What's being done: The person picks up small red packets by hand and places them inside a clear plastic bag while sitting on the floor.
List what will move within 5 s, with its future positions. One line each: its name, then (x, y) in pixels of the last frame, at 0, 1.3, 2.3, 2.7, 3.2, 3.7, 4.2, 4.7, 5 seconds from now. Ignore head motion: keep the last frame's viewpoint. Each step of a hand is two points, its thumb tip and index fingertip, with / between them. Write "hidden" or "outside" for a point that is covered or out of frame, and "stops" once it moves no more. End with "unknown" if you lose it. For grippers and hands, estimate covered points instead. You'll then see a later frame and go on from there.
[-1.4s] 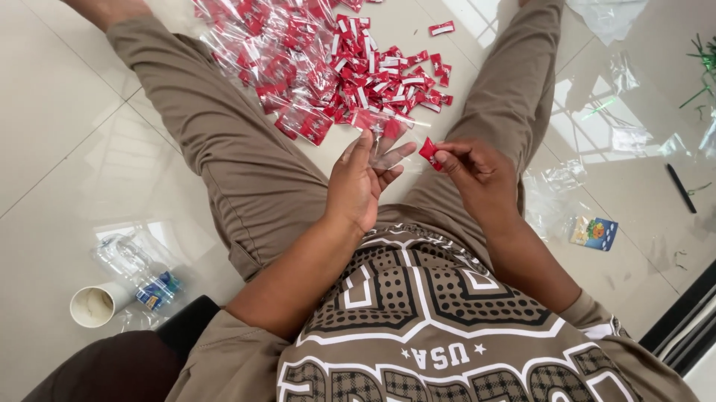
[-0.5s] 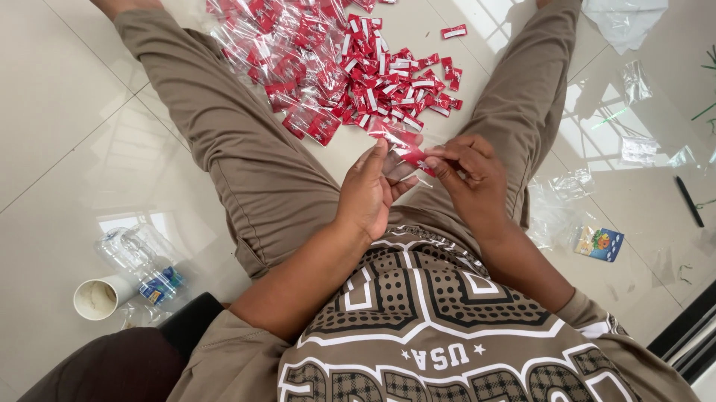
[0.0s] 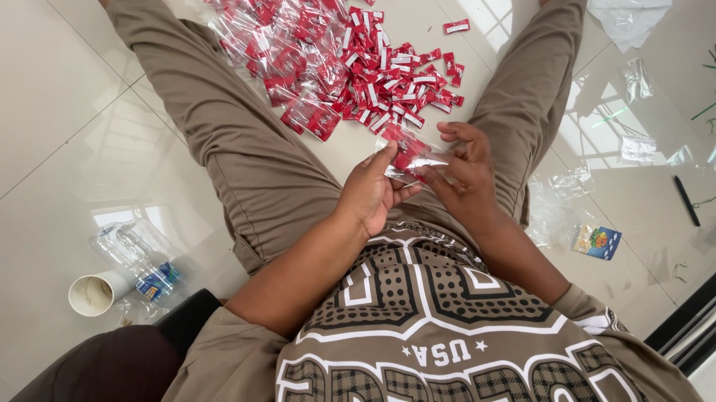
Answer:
clear plastic bag with red packets: (409, 154) (416, 150) (402, 142) (343, 112) (358, 119) (368, 121) (378, 120) (397, 130) (401, 137)
small red packet: (407, 164) (405, 154) (385, 139) hidden hidden hidden hidden hidden hidden
small red packet: (413, 119) (413, 119) (413, 119) (413, 119) (420, 120) (454, 116) (470, 127) (470, 155) (438, 157)
left hand: (390, 142)/(397, 154) (391, 150)/(400, 153) (382, 144)/(384, 151) (324, 118)/(329, 121) (336, 125)/(340, 130) (346, 128)/(352, 132) (359, 125)/(366, 129) (372, 130)/(379, 135) (376, 140)/(387, 142)
right hand: (418, 165)/(421, 153) (429, 165)/(411, 147) (425, 163)/(400, 148) (439, 113)/(432, 106) (422, 133)/(422, 123) (453, 126)/(460, 109) (468, 135)/(468, 119) (459, 156)/(464, 155) (440, 165)/(439, 154)

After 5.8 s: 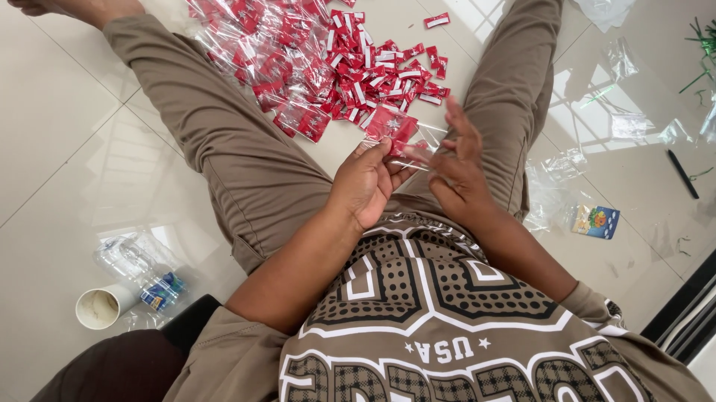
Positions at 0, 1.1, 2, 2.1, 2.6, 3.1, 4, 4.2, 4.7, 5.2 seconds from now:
clear plastic bag with red packets: (398, 136) (412, 137) (407, 141) (404, 141) (404, 142) (404, 142) (383, 140) (394, 141) (377, 156) (319, 127)
small red packet: (412, 152) (398, 150) (396, 154) (395, 155) (398, 156) (395, 156) (383, 151) (399, 153) hidden hidden
left hand: (384, 144)/(387, 142) (374, 124)/(412, 127) (380, 130)/(390, 127) (383, 141)/(388, 136) (385, 143)/(393, 136) (385, 144)/(389, 137) (372, 140)/(375, 134) (391, 151)/(389, 144) (374, 155)/(372, 157) (304, 110)/(308, 110)
right hand: (432, 171)/(406, 149) (422, 178)/(399, 146) (433, 169)/(405, 145) (432, 168)/(403, 146) (438, 161)/(411, 135) (432, 170)/(405, 145) (427, 148)/(413, 127) (425, 131)/(419, 123) (430, 130)/(427, 124) (548, 136)/(551, 126)

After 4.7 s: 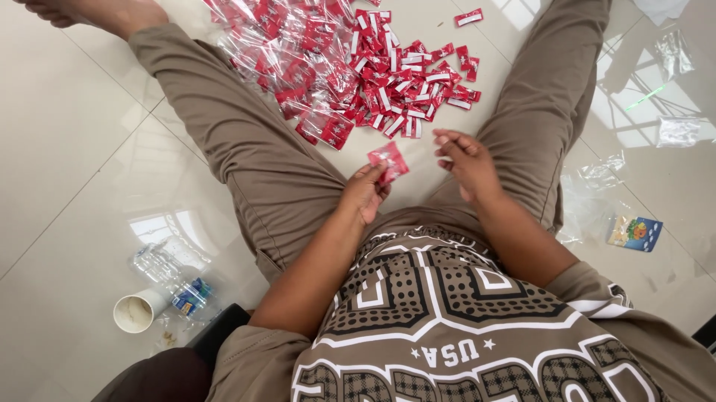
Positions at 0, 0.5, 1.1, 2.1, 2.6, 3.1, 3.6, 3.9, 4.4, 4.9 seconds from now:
clear plastic bag with red packets: (388, 163) (331, 135) stops
clear plastic bag: hidden hidden (569, 200) (451, 180) (424, 166) (408, 172) (414, 175) (410, 174) (410, 172) (409, 162)
left hand: (385, 162)/(383, 165) (315, 121)/(319, 119) (356, 154)/(353, 144) (421, 159)/(430, 133) (419, 164)/(422, 138) (372, 151)/(428, 135) (385, 149)/(440, 137) (378, 145)/(432, 133) (376, 152)/(432, 143) (389, 146)/(425, 145)
right hand: (440, 137)/(437, 131) (562, 140)/(565, 129) (561, 195)/(566, 189) (486, 174)/(475, 145) (440, 170)/(439, 146) (409, 223)/(411, 159) (408, 232)/(417, 165) (407, 237)/(406, 170) (416, 226)/(413, 161) (416, 215)/(417, 155)

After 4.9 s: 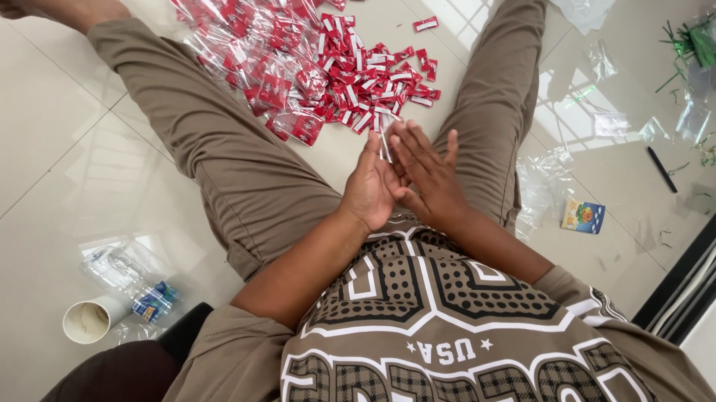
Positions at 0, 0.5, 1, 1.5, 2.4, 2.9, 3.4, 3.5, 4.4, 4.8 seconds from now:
clear plastic bag: (386, 145) (404, 160) (378, 150) (385, 144) (386, 147) (403, 158) (381, 144) (395, 145) (383, 163) (389, 157)
left hand: (366, 129)/(402, 129) (396, 143)/(406, 124) (342, 124)/(385, 107) (355, 124)/(407, 117) (360, 129)/(412, 122) (406, 148)/(413, 123) (377, 135)/(386, 114) (390, 140)/(407, 119) (340, 128)/(400, 118) (378, 133)/(388, 109)
right hand: (394, 197)/(394, 139) (412, 164)/(441, 116) (383, 205)/(384, 154) (389, 204)/(396, 145) (391, 214)/(392, 150) (408, 159)/(417, 135) (404, 178)/(394, 149) (424, 150)/(432, 115) (388, 211)/(377, 155) (402, 168)/(419, 128)

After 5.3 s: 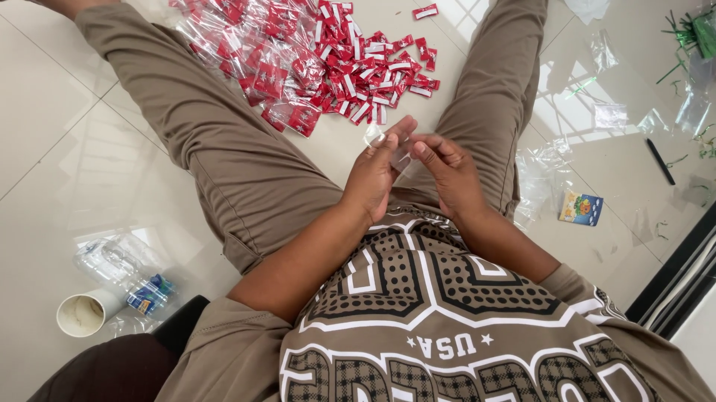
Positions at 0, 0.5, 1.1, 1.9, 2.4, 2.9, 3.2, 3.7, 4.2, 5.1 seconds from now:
clear plastic bag: (389, 145) (406, 148) (383, 135) (376, 134) (387, 141) (383, 137) (380, 142) (353, 142) (314, 135) (313, 125)
left hand: (393, 135)/(404, 116) (417, 149)/(415, 144) (396, 135)/(397, 139) (363, 124)/(373, 102) (368, 129)/(379, 106) (344, 112)/(375, 86) (349, 117)/(370, 91) (334, 120)/(335, 103) (283, 111)/(288, 108) (274, 104)/(290, 96)
right hand: (414, 142)/(412, 136) (425, 138)/(428, 141) (418, 151)/(416, 140) (407, 159)/(393, 152) (415, 164)/(397, 158) (381, 163)/(382, 127) (378, 168)/(378, 127) (359, 165)/(350, 134) (356, 175)/(344, 165) (394, 107)/(399, 99)

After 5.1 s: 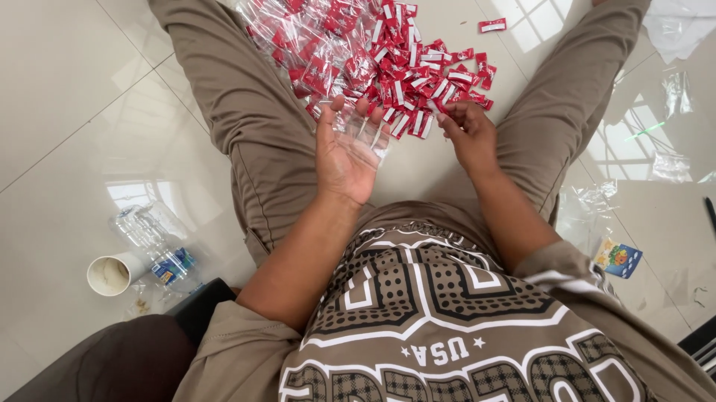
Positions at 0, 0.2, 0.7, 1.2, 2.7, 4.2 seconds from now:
clear plastic bag: (358, 132) (365, 131) (388, 141) (396, 147) (412, 164) (359, 126)
small red packet: (435, 109) (452, 144) (438, 172) (407, 166) (406, 142) (352, 117)
left hand: (322, 107)/(339, 100) (335, 106)/(353, 101) (350, 111)/(370, 107) (357, 118)/(372, 104) (394, 144)/(409, 126) (342, 117)/(352, 98)
right hand: (439, 118)/(445, 111) (447, 155)/(461, 136) (454, 181)/(451, 179) (424, 184)/(421, 176) (432, 182)/(411, 157) (434, 121)/(432, 106)

